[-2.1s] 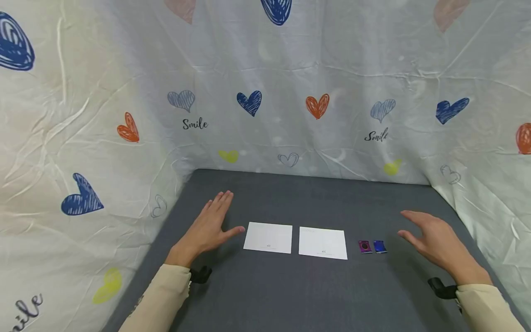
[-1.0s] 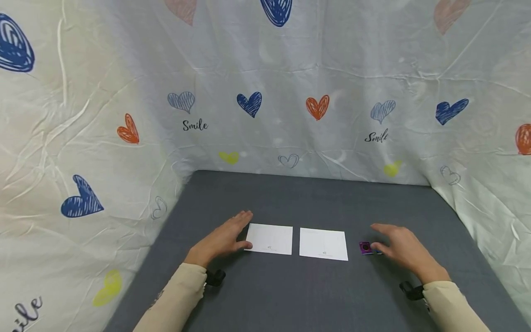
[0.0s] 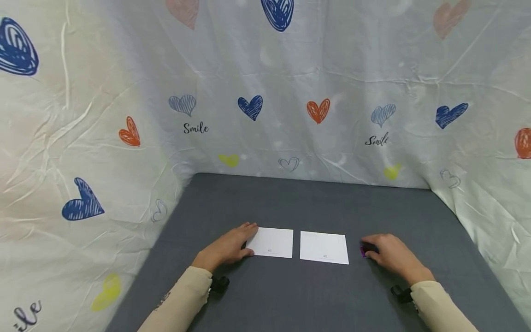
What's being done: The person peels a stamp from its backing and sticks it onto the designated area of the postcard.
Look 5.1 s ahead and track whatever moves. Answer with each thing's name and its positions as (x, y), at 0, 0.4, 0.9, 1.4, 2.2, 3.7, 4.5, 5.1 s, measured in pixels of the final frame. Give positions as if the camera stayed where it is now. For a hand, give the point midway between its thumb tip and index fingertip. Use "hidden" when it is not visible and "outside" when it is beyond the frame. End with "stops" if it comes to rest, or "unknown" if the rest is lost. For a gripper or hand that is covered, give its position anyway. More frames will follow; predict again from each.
purple stamp: (365, 251) (365, 250) (365, 250) (364, 248) (335, 238) (304, 242) (302, 240) (297, 240)
left hand: (240, 237) (240, 237) (241, 238) (240, 238) (241, 238) (241, 238) (261, 230) (275, 237)
right hand: (344, 245) (344, 247) (343, 248) (343, 244) (318, 234) (287, 239) (285, 236) (279, 236)

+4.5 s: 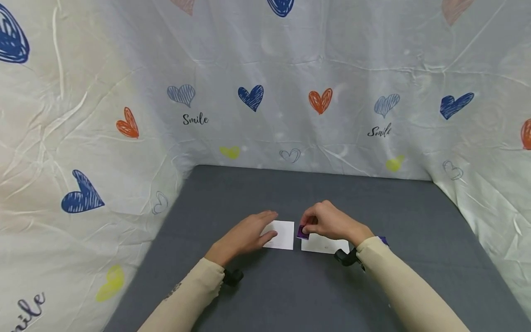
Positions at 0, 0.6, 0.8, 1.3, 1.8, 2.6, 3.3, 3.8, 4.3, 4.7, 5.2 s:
purple stamp: (303, 232) (298, 232) (298, 232) (296, 233) (295, 231) stops
left hand: (262, 222) (276, 230) (277, 230) (276, 230) (274, 230) (272, 226) (273, 230) stops
right hand: (286, 229) (280, 229) (279, 229) (280, 227) (282, 230) (279, 230) stops

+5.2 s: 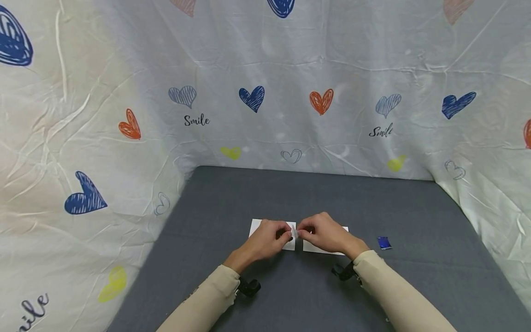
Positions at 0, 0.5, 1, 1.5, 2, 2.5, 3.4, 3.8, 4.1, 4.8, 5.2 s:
white stamp backing paper: hidden (301, 230) (310, 226) (325, 230) (342, 244) (358, 260) (371, 274) (371, 274) (371, 274) (371, 274) hidden
right hand: (280, 232) (287, 228) (297, 225) (313, 230) (330, 241) (344, 256) (357, 266) (346, 250) (333, 242) (297, 234) (283, 237)

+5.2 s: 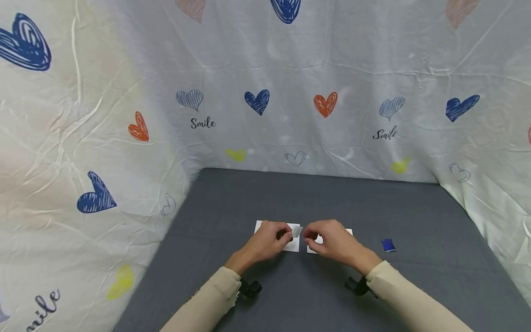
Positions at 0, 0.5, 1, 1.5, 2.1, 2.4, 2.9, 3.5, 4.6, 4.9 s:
left hand: (275, 234) (276, 235) (276, 236) (275, 239) (275, 234) (275, 229) (273, 219) (274, 219) (274, 223) (274, 224)
right hand: (288, 237) (278, 239) (280, 235) (280, 238) (285, 232) (283, 229) (279, 221) (280, 220) (282, 224) (282, 225)

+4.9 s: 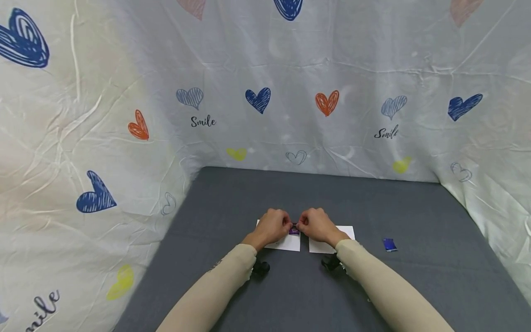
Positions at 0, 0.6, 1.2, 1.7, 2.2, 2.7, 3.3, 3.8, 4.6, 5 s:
left hand: (275, 223) (274, 223) (275, 223) (275, 226) (275, 226) (275, 227) (273, 225) (275, 215) (293, 222) (301, 229)
right hand: (283, 224) (283, 224) (283, 224) (281, 227) (281, 227) (281, 227) (283, 227) (304, 216) (346, 219) (362, 228)

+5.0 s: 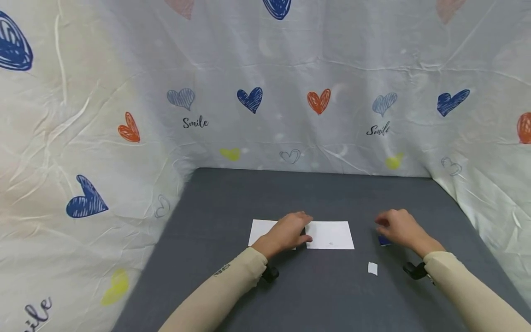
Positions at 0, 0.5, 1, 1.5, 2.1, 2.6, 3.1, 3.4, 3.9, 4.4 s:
blue stamp: (384, 241) (384, 241) (383, 240) (383, 240) (383, 237) (372, 233) (355, 228) (346, 229) (330, 232) (322, 234)
right hand: (356, 225) (362, 234) (363, 235) (364, 235) (364, 231) (352, 227) (336, 223) (327, 224) (312, 227) (305, 230)

